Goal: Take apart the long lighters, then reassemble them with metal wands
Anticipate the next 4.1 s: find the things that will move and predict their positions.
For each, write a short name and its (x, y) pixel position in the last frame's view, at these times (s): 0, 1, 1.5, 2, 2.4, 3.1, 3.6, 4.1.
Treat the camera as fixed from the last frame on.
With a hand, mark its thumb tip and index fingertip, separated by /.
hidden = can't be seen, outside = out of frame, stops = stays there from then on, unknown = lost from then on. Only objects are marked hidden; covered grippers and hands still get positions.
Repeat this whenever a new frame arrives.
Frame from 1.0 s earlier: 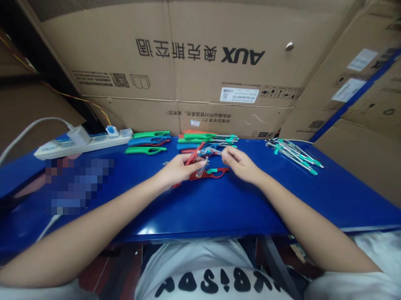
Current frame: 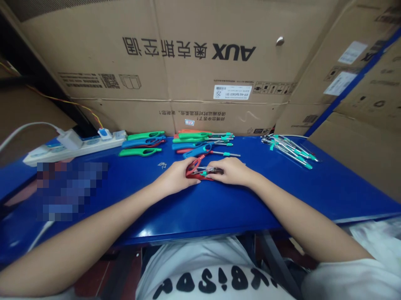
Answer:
red lighter shell half: (193, 167) (191, 166) (196, 169) (204, 173) (199, 177) (203, 173) stops
red lighter shell half: (202, 177) (202, 177) (202, 177) (210, 183) (206, 183) (207, 177) stops
metal wand with igniter: (212, 170) (273, 144) (281, 144) hidden hidden hidden hidden hidden
left hand: (200, 182)/(200, 161) (197, 178)/(198, 160) (200, 176)/(204, 163) (206, 180)/(209, 169) (204, 184)/(204, 170) (197, 177)/(195, 173) stops
right hand: (208, 177)/(212, 175) (267, 151)/(269, 144) (263, 148)/(263, 146) (225, 152)/(222, 152) (213, 180)/(215, 175) (220, 176)/(223, 174) stops

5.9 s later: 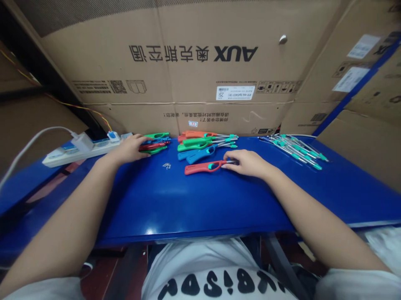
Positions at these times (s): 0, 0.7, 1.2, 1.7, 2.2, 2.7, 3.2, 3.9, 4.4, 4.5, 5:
red lighter shell half: (204, 167) (204, 174) (203, 175) (203, 175) (203, 173) (199, 165) (190, 149) (196, 169) (195, 165) (195, 165) (197, 170)
left hand: (150, 153)/(152, 140) (210, 181)/(210, 172) (210, 183)/(210, 172) (209, 181)/(210, 173) (210, 179)/(210, 169) (207, 171)/(204, 163) (194, 153)/(194, 152) (204, 178)/(196, 177) (208, 176)/(202, 168) (210, 176)/(206, 165) (212, 179)/(207, 170)
right hand: (224, 166)/(226, 164) (223, 171)/(226, 171) (220, 173)/(222, 171) (219, 175)/(221, 172) (218, 175)/(221, 173) (219, 171)/(219, 170) (220, 166)/(221, 169) (219, 169)/(221, 167) (220, 168)/(220, 166) (220, 168)/(219, 166) (216, 178)/(211, 177)

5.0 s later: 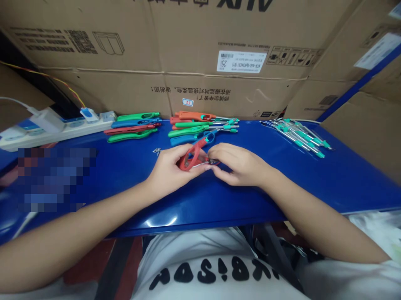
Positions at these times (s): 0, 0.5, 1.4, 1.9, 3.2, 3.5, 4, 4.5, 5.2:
red lighter shell half: (191, 157) (193, 164) (194, 162) (196, 160) (186, 148) (181, 149) (185, 152) (182, 146) (199, 153)
metal wand with igniter: (213, 162) (211, 161) (210, 167) (207, 170) (221, 147) (225, 146) (207, 156) (250, 123) (277, 129)
left hand: (210, 168)/(204, 158) (206, 167)/(202, 165) (210, 173)/(204, 170) (212, 177)/(205, 169) (191, 152)/(186, 155) (177, 148)/(175, 151) (211, 149)/(205, 153) (195, 159)/(198, 148) (196, 160)/(205, 140)
right hand: (214, 168)/(208, 167) (215, 165)/(209, 165) (216, 165)/(211, 168) (210, 177)/(210, 169) (225, 141)/(237, 149) (229, 137)/(243, 145) (212, 149)/(214, 159) (253, 120)/(254, 129) (255, 133)/(258, 129)

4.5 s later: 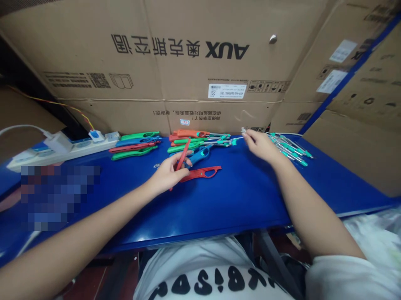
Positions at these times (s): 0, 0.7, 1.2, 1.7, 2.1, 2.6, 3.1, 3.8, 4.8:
red lighter shell half: (181, 161) (196, 166) (202, 168) (203, 174) (170, 164) (135, 140) (131, 140) stops
metal wand with igniter: (239, 138) (265, 142) hidden hidden hidden hidden hidden hidden hidden
blue lighter shell half: (198, 156) (198, 156) (198, 156) (198, 156) (199, 164) (204, 170) (200, 170) (196, 177) (195, 173)
left hand: (193, 171)/(195, 161) (194, 173)/(201, 154) (197, 175)/(204, 164) (200, 181)/(206, 170) (164, 169)/(172, 162) (132, 141)/(134, 135) (175, 146)/(177, 148) (190, 184)/(195, 175) (203, 179)/(203, 168)
right hand: (242, 136)/(244, 143) (247, 146)/(249, 142) (217, 163)/(215, 152) (220, 173)/(213, 167) (216, 163)/(209, 160) (215, 164)/(214, 161) (215, 162)/(211, 164) (209, 183)/(210, 171) (209, 170)/(212, 169)

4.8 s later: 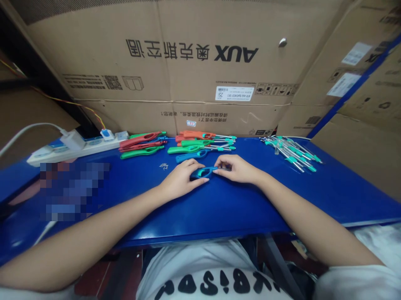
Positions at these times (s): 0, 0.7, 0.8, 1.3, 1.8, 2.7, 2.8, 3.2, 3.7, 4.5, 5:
blue lighter shell half: (202, 173) (204, 168) (204, 167) (204, 167) (182, 146) (189, 161) (178, 158) (190, 172) (199, 171) (179, 158) (180, 154)
blue lighter shell half: hidden (207, 178) (208, 177) (208, 176) (206, 179) (206, 179) (206, 179) (207, 180) (209, 180) (184, 164) (183, 162)
metal wand with igniter: hidden (217, 173) (218, 173) (221, 167) (218, 166) (224, 155) (243, 145) (210, 168) (218, 161) (217, 179) (265, 150)
left hand: (208, 180)/(208, 169) (208, 173)/(206, 164) (208, 172)/(206, 163) (210, 175)/(207, 164) (184, 141)/(187, 149) (195, 166)/(187, 167) (189, 161)/(181, 161) (213, 168)/(204, 171) (208, 186)/(205, 172) (191, 150)/(191, 158) (195, 154)/(190, 152)
right hand: (215, 172)/(217, 171) (215, 175)/(218, 175) (217, 176)/(220, 174) (214, 169)/(214, 169) (216, 168)/(218, 170) (228, 155)/(235, 162) (235, 145)/(243, 154) (204, 181)/(210, 170) (218, 167)/(218, 165) (207, 189)/(214, 179) (256, 151)/(262, 150)

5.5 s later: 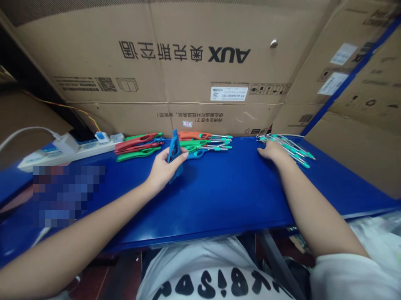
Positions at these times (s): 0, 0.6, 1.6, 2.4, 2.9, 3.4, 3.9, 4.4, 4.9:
blue lighter shell half: (174, 154) (195, 168) (197, 169) (206, 170) (206, 169) (151, 151) (138, 158) (123, 162) (123, 162)
blue lighter shell half: (177, 162) (198, 172) (199, 173) (207, 173) (207, 173) hidden hidden hidden hidden
blue long lighter: (195, 154) (195, 154) (195, 154) (195, 154) (195, 154) (195, 154) (195, 154) (190, 161) (204, 176)
green long lighter: (182, 150) (182, 150) (182, 150) (182, 150) (182, 150) (182, 150) (182, 150) (180, 155) (190, 158)
left hand: (189, 154)/(185, 153) (202, 175)/(200, 170) (209, 179)/(205, 168) (208, 181)/(208, 169) (208, 183)/(212, 169) (152, 159)/(150, 151) (131, 164)/(134, 157) (164, 159)/(168, 151) (179, 164)/(183, 158)
right hand: (258, 149)/(263, 146) (204, 168)/(201, 156) (203, 167)/(199, 164) (213, 155)/(210, 156) (214, 153)/(208, 155) (209, 165)/(203, 156) (212, 165)/(210, 150) (215, 159)/(213, 150) (224, 156)/(220, 155)

